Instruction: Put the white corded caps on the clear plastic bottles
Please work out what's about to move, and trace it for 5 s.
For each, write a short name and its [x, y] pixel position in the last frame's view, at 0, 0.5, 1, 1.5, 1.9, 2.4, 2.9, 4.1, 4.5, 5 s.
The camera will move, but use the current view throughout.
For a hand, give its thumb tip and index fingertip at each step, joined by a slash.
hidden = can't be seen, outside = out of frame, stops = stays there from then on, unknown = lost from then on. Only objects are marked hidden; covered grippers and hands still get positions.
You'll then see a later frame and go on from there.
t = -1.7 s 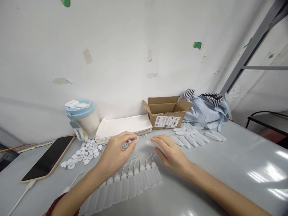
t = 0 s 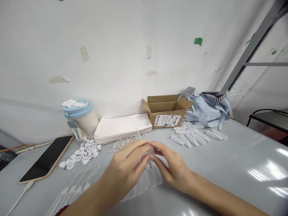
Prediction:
clear plastic bottle: [152, 152] [151, 148] [152, 150] [153, 157] [170, 173] [166, 174] [165, 176] [162, 174] stops
white corded cap: [149, 146] [151, 142] [152, 140] [152, 143] [165, 158] [161, 158] [161, 158] [157, 162] stops
clear plastic bottle: [177, 140] [177, 140] [177, 140] [177, 140] [176, 138] [175, 137] [174, 136] [152, 144] [148, 151] [148, 155]
white corded cap: hidden hidden hidden hidden hidden hidden hidden [139, 143] [142, 148] [143, 152]
left hand: [146, 154]/[153, 149] [148, 161]/[156, 152] [147, 158]/[156, 150] [149, 159]/[156, 146] [164, 180]/[168, 163] [160, 177]/[164, 163] [160, 180]/[163, 165] [142, 146]/[143, 151] [143, 151]/[146, 154] [139, 157]/[146, 154]
right hand: [153, 159]/[147, 143] [154, 152]/[150, 140] [154, 147]/[151, 139] [155, 148]/[151, 147] [170, 126]/[168, 133] [171, 136]/[171, 132] [173, 138]/[172, 132] [156, 144]/[163, 147] [149, 155]/[153, 152] [147, 161]/[150, 157]

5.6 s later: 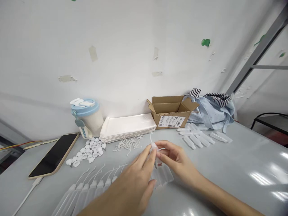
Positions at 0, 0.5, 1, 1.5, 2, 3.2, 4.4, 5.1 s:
clear plastic bottle: [156, 152] [159, 159] [162, 161] [178, 172] [176, 174] [173, 171] stops
white corded cap: [153, 145] [155, 149] [159, 150] [163, 153] [167, 155] [168, 160] stops
left hand: [150, 178]/[156, 150] [157, 166]/[158, 147] [160, 166]/[162, 149] [179, 176]/[176, 167] [176, 178]/[174, 171] [136, 146]/[135, 142] [123, 124]/[124, 128] [118, 122]/[119, 129]
right hand: [156, 152]/[151, 146] [159, 152]/[151, 149] [163, 156]/[155, 153] [178, 132]/[174, 134] [176, 131]/[173, 133] [178, 134]/[174, 133] [183, 134]/[177, 131] [184, 134]/[179, 131]

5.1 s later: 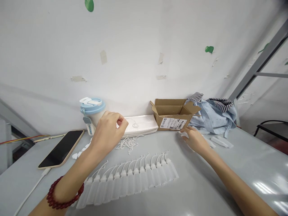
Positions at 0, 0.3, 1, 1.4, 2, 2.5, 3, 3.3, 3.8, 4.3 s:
clear plastic bottle: [184, 134] [184, 135] [185, 135] [184, 135] [184, 136] [180, 139] [171, 139] [168, 140] [161, 150] [163, 152]
white corded cap: [126, 123] [126, 124] [128, 135] [133, 139] [134, 136] [144, 137] [150, 143] [152, 143] [156, 144] [160, 148]
left hand: [123, 120]/[123, 127] [124, 122]/[124, 130] [125, 134]/[123, 142] [131, 140]/[134, 139] [135, 137]/[133, 137] [146, 138]/[145, 143] [152, 143]/[150, 147] [153, 143]/[152, 146] [158, 142]/[156, 145] [161, 146]/[160, 149]
right hand: [185, 136]/[180, 133] [185, 135]/[181, 133] [185, 136]/[182, 134] [184, 136]/[181, 135] [189, 140]/[181, 134] [176, 138]/[171, 137] [170, 138]/[167, 136] [166, 142]/[163, 136] [160, 155]/[158, 135] [159, 156]/[161, 150]

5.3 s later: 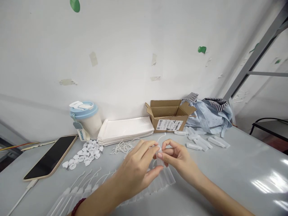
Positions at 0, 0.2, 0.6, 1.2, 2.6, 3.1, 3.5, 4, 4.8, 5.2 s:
clear plastic bottle: [160, 158] [160, 161] [161, 176] hidden [179, 181] [177, 181] [176, 178] stops
white corded cap: [159, 149] [159, 148] [159, 153] outside hidden hidden [169, 161] stops
clear plastic bottle: [186, 159] [186, 159] [186, 159] [186, 159] [179, 148] [179, 141] [178, 137] [167, 148] [161, 161] [160, 162]
white corded cap: hidden hidden hidden hidden hidden hidden hidden [134, 148] [152, 159] [154, 161]
left hand: [159, 164]/[163, 153] [162, 169]/[163, 153] [164, 173]/[164, 159] outside [176, 179]/[174, 165] [176, 179]/[174, 167] [139, 150]/[141, 150] [132, 147]/[132, 153] [151, 160]/[152, 167] [157, 160]/[155, 171]
right hand: [158, 152]/[164, 152] [158, 152]/[163, 152] [163, 155]/[165, 156] [167, 139]/[167, 150] [179, 153]/[180, 149] [176, 145]/[176, 140] [173, 139]/[175, 135] [165, 147]/[170, 147] [160, 164]/[161, 157] [160, 163]/[160, 158]

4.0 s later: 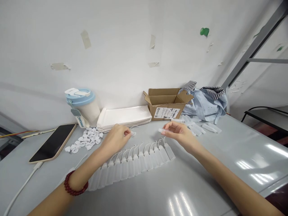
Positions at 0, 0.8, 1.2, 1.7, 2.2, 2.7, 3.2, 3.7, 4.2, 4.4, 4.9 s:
clear plastic bottle: [164, 131] [158, 142] [157, 143] [158, 146] [158, 147] [161, 145] [159, 145] [155, 156] [153, 179] [147, 192] outside
white corded cap: [133, 133] [150, 141] [152, 142] [153, 145] [152, 145] [152, 144] [151, 142] [152, 148] [148, 161] [144, 173] [115, 191]
left hand: [130, 132]/[131, 138] [148, 142]/[149, 148] [154, 141]/[152, 151] [157, 144]/[152, 150] [153, 140]/[154, 149] [156, 144]/[157, 144] [155, 143]/[154, 141] [159, 152]/[160, 150] [144, 190]/[144, 162] [143, 197]/[148, 175] outside/[118, 193]
right hand: [162, 131]/[167, 131] [157, 145]/[158, 139] [157, 144]/[157, 140] [156, 149]/[157, 143] [154, 152]/[155, 144] [155, 149]/[156, 141] [154, 149]/[154, 142] [157, 152]/[151, 142] [153, 169]/[144, 155] [149, 181]/[138, 165] [153, 182]/[140, 147]

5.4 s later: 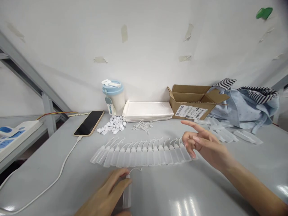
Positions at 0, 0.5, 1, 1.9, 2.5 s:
white corded cap: hidden hidden [149, 125] [149, 123] [140, 147]
left hand: [119, 202]/[133, 182] [140, 137]/[142, 136] [152, 127]/[151, 124] [151, 121]/[150, 122] [140, 144]/[141, 145]
right hand: [192, 135]/[182, 122] [199, 121]/[200, 117] [207, 127]/[202, 122] [208, 127]/[199, 121] [198, 125]/[196, 120]

